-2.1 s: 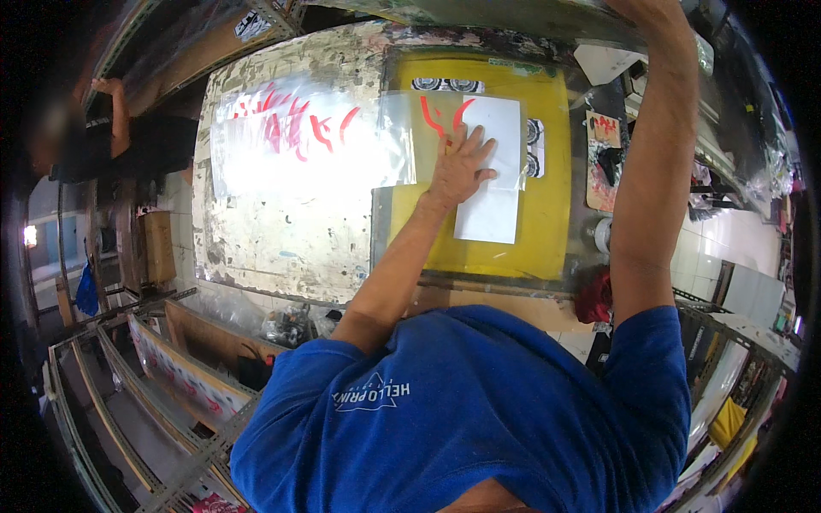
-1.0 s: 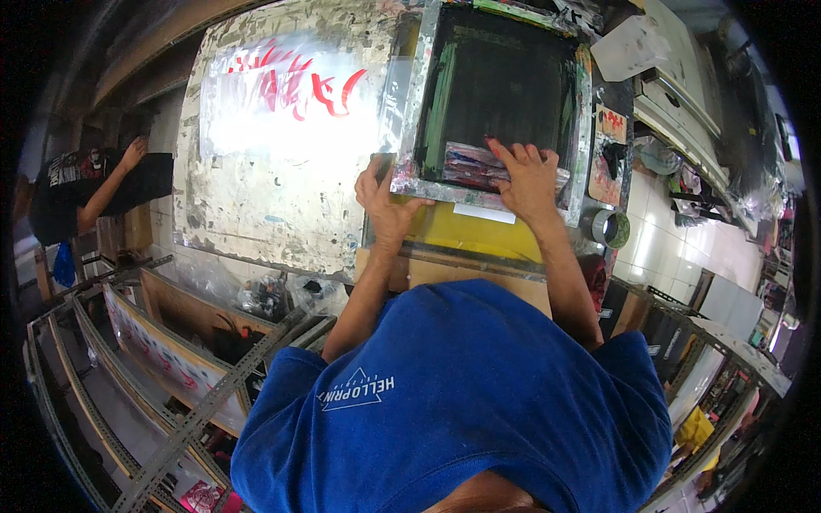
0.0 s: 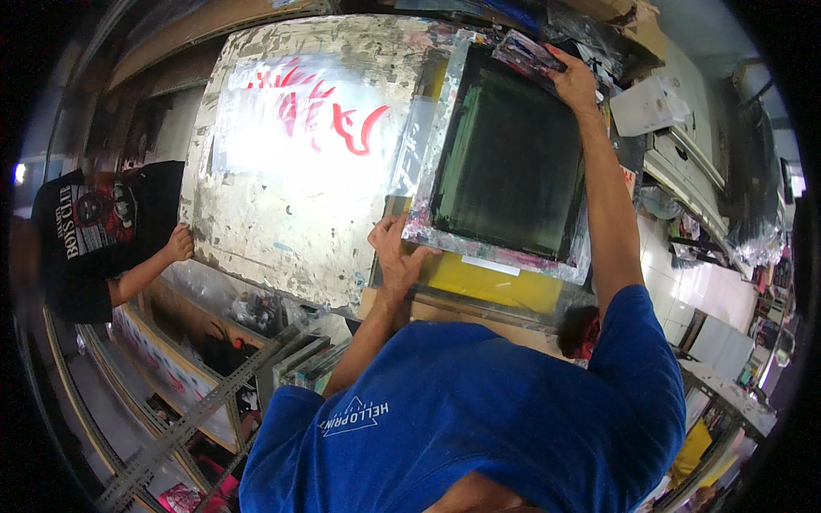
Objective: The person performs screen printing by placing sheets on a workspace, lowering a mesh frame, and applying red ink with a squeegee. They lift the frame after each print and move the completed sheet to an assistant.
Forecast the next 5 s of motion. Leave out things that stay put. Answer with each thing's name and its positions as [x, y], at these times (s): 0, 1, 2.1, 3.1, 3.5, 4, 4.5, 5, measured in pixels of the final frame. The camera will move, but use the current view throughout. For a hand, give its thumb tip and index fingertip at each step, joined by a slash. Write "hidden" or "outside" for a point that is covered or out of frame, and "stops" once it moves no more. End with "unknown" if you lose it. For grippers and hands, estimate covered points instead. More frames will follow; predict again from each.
metal mesh printing frame: [511, 156] [588, 71] [600, 88] [601, 81] [603, 81] [607, 88] [590, 74] [525, 147]
ink-stained squeegee: [539, 62] hidden hidden hidden hidden hidden hidden [523, 193]
clear plastic sheet with red logo: hidden [470, 155] [308, 136] hidden hidden hidden hidden hidden
clear plastic sheet with red logo: hidden hidden [368, 140] [379, 132] [469, 154] [471, 156] [472, 155] hidden
left hand: [439, 250]/[409, 213] [407, 168]/[398, 164] [260, 172]/[253, 174] [424, 161]/[423, 149] [495, 199]/[498, 167] [503, 195]/[504, 161] [507, 184]/[506, 146] [444, 226]/[409, 178]
right hand: [549, 75]/[548, 50] [661, 55]/[650, 12] [662, 43]/[639, 3] [666, 48]/[638, 8] [663, 34]/[642, 1] [664, 37]/[644, 7] [662, 53]/[651, 12] [541, 200]/[542, 170]

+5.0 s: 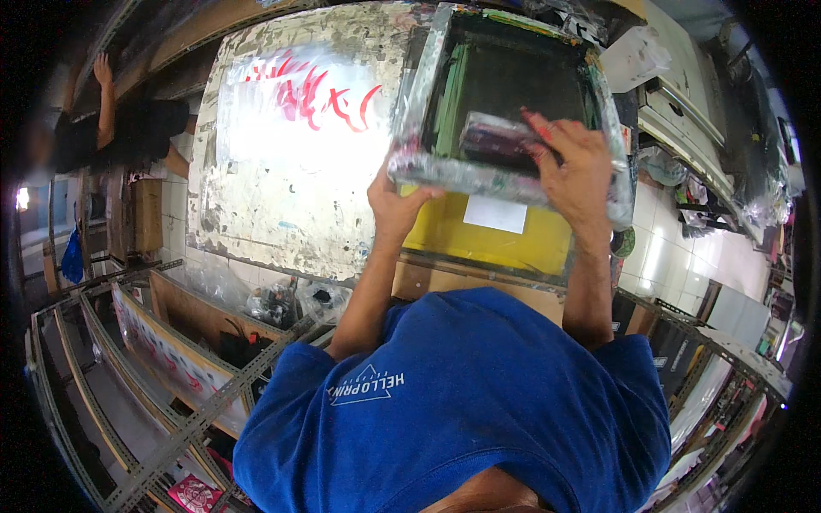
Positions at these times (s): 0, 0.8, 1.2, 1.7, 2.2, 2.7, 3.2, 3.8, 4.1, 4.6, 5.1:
metal mesh printing frame: [511, 100] [500, 123] [504, 120] [522, 77] [546, 14] [553, 12] [552, 8] [554, 11] [560, 12] [564, 17] [565, 21]
ink-stained squeegee: [513, 141] [525, 48] [524, 33] [540, 103] hidden hidden hidden hidden hidden hidden hidden
clear plastic sheet with red logo: hidden hidden hidden hidden [467, 123] [409, 109] [285, 138] hidden hidden hidden hidden
clear plastic sheet with red logo: hidden hidden hidden hidden hidden hidden [359, 121] [430, 138] [464, 121] stops
left hand: [442, 187]/[404, 144] [433, 213]/[408, 179] [432, 212]/[406, 180] [418, 135]/[384, 110] [416, 145]/[407, 141] [341, 126]/[337, 132] [334, 149]/[315, 140] [464, 169]/[453, 143] [483, 161]/[481, 135] [496, 161]/[491, 131] [500, 159]/[494, 130]
right hand: [532, 147]/[528, 117] [526, 55]/[522, 31] [535, 42]/[537, 20] [563, 120]/[560, 78] outside outside outside outside outside outside outside

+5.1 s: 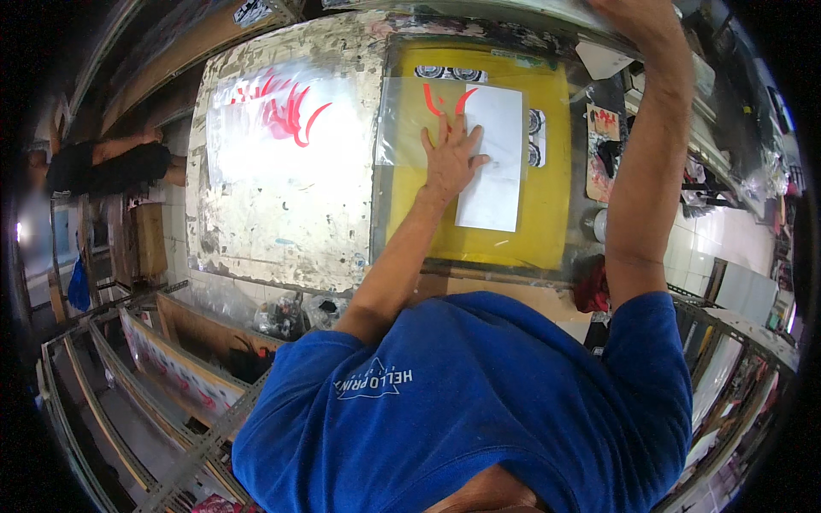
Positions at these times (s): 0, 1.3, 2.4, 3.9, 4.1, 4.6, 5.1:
metal mesh printing frame: [526, 13] [490, 116] [488, 88] [502, 5] [504, 2] [514, 2] [525, 5]
ink-stained squeegee: hidden [504, 99] [501, 137] hidden hidden hidden hidden
clear plastic sheet with red logo: [452, 126] hidden hidden [256, 158] hidden hidden hidden
clear plastic sheet with red logo: hidden hidden hidden [313, 137] [313, 137] [395, 153] [447, 124]
left hand: [486, 158]/[476, 129] [434, 218]/[398, 192] [418, 176]/[375, 150] [261, 193]/[247, 197] [342, 171]/[332, 163] [442, 176]/[433, 148] [479, 158]/[479, 127]
right hand: outside [502, 111]/[492, 75] [528, 154]/[515, 114] outside outside outside outside

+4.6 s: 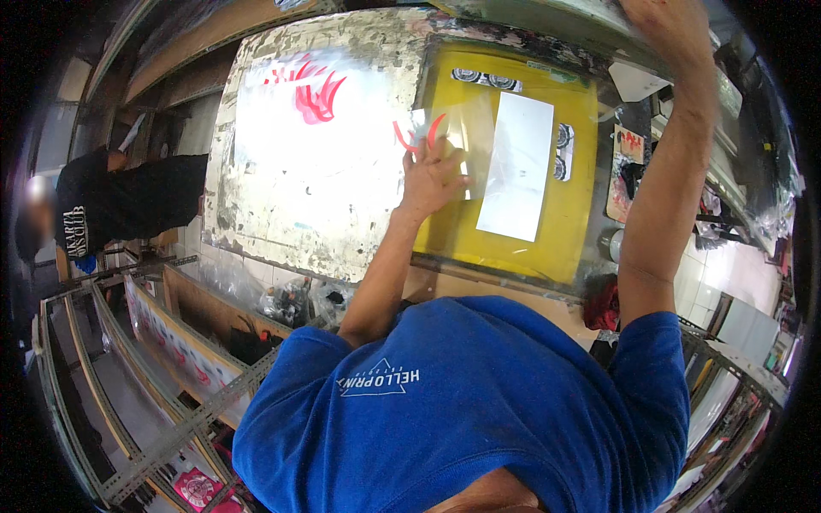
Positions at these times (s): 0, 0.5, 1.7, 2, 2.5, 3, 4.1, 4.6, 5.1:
metal mesh printing frame: [564, 19] [574, 23] [529, 101] [520, 124] [516, 129] [521, 126] [575, 54] hidden hidden
ink-stained squeegee: hidden hidden [535, 137] [521, 184] [537, 71] [538, 42] hidden hidden hidden
clear plastic sheet with red logo: [426, 151] [480, 129] hidden hidden hidden hidden [488, 136] [358, 108] hidden
left hand: [469, 180]/[463, 151] [507, 167]/[510, 136] [458, 179]/[413, 130] [450, 215]/[424, 179] [447, 221]/[422, 185] [449, 218]/[419, 185] [430, 151]/[422, 150] [312, 143]/[316, 145] [357, 138]/[344, 127]
right hand: outside outside [550, 144]/[551, 114] [517, 197]/[512, 161] [536, 81]/[528, 49] [552, 51]/[546, 26] outside unknown

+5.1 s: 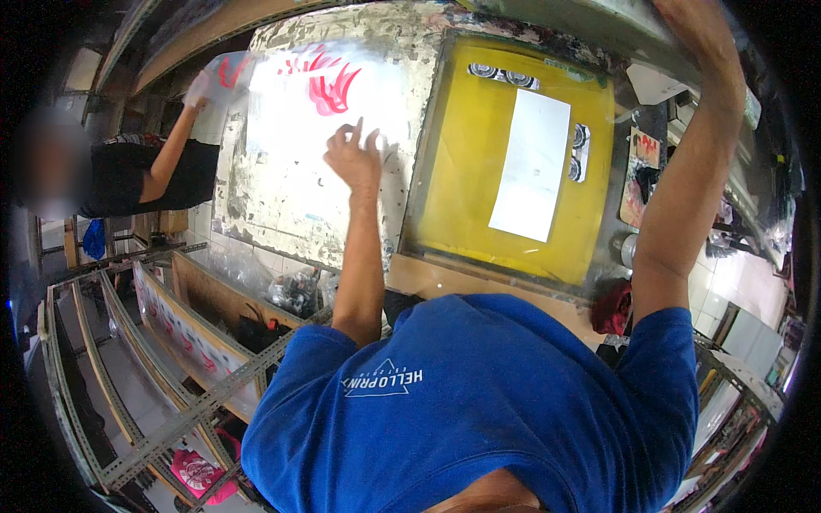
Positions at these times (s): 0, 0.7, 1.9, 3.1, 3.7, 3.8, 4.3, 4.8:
metal mesh printing frame: hidden [582, 21] [598, 34] [532, 125] [532, 124] [532, 124] [544, 51] [582, 21]
ink-stained squeegee: hidden hidden hidden [553, 91] [549, 35] [556, 54] [576, 43] hidden
clear plastic sheet with red logo: [340, 109] [445, 133] [496, 128] hidden hidden hidden [497, 133] [501, 130]
left hand: [368, 132]/[355, 120] [481, 161]/[472, 133] [527, 161]/[522, 122] [463, 218]/[435, 183] [464, 218]/[434, 184] [465, 215]/[434, 181] [447, 101]/[397, 73] [451, 144]/[444, 145]

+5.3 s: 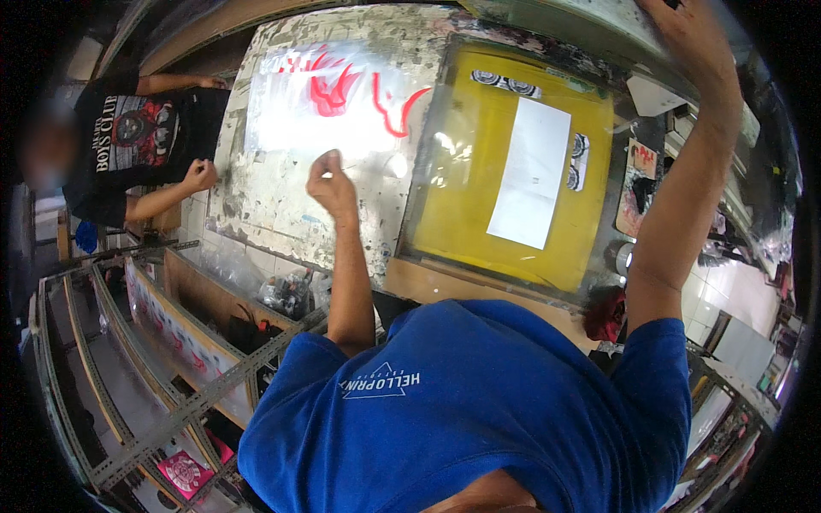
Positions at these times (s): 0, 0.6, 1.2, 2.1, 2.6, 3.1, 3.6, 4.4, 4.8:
metal mesh printing frame: [584, 26] [581, 14] [586, 28] [603, 44] [578, 42] [539, 132] [529, 133] [540, 122] [572, 51]
ink-stained squeegee: hidden hidden hidden hidden hidden [531, 190] [554, 87] [557, 136] [622, 48]
clear plastic sheet with red logo: [391, 126] [311, 173] [311, 173] hidden hidden hidden hidden hidden hidden
clear plastic sheet with red logo: hidden [339, 105] [475, 135] [496, 133] [505, 136] stops
left hand: [332, 153]/[332, 154] [399, 115]/[391, 103] [501, 172]/[495, 141] [527, 171]/[523, 138] [527, 145]/[481, 87] [463, 216]/[437, 177] [459, 223]/[436, 190] [456, 202]/[430, 172] [450, 127]/[420, 103]
right hand: outside outside outside outside [622, 30]/[613, 6] [529, 199]/[524, 159] [553, 97]/[547, 64] [571, 144]/[569, 105] [636, 56]/[628, 14]

